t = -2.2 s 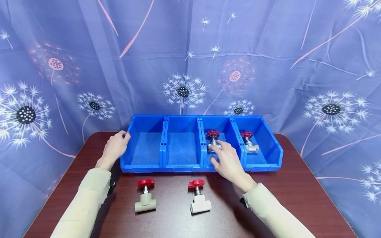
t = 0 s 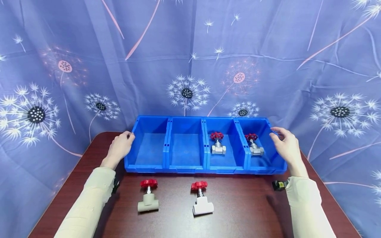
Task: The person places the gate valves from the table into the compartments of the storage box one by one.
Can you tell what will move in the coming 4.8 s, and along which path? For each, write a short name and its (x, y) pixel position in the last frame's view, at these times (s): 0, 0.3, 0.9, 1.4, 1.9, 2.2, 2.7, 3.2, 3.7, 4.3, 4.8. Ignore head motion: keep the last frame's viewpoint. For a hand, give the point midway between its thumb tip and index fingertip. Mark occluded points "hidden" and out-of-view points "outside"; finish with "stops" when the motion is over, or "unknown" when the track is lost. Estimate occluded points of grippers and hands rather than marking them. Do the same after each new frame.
left hand: (134, 134) (134, 134) (134, 135) (135, 134) (134, 134) (134, 134) (133, 135) (135, 133) (158, 146) (183, 171) (198, 186)

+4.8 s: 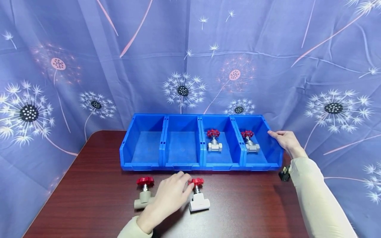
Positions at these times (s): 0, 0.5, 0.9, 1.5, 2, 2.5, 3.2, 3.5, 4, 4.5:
white gate valve with red handle: (198, 196) (198, 196) (198, 196) (198, 195) (198, 195) (197, 195) (191, 181) (186, 172) (180, 155) (178, 147)
left hand: (194, 183) (203, 193) (206, 199) (207, 206) (205, 206) (203, 207) (198, 192) (195, 182) (188, 165) (187, 155)

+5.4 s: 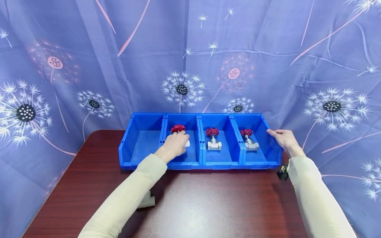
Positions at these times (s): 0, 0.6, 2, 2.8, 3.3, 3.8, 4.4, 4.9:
left hand: (189, 144) (190, 141) (190, 145) (191, 146) (192, 144) (190, 148) (178, 155) (164, 164)

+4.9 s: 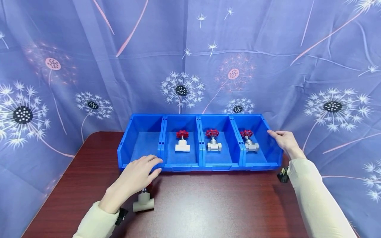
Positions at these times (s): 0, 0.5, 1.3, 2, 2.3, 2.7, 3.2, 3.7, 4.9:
beige gate valve with red handle: (143, 196) (143, 196) (143, 196) (143, 196) (143, 196) (143, 195) (144, 195) (144, 194) (141, 173)
left hand: (164, 166) (156, 179) (154, 190) (152, 198) (153, 199) (153, 206) (152, 208) (151, 207) (151, 184)

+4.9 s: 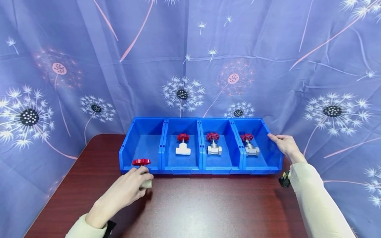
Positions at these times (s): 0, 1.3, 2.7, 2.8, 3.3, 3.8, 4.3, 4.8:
beige gate valve with red handle: (141, 175) (144, 151) (146, 143) stops
left hand: (151, 186) (154, 159) (155, 148) (156, 149) (156, 150) stops

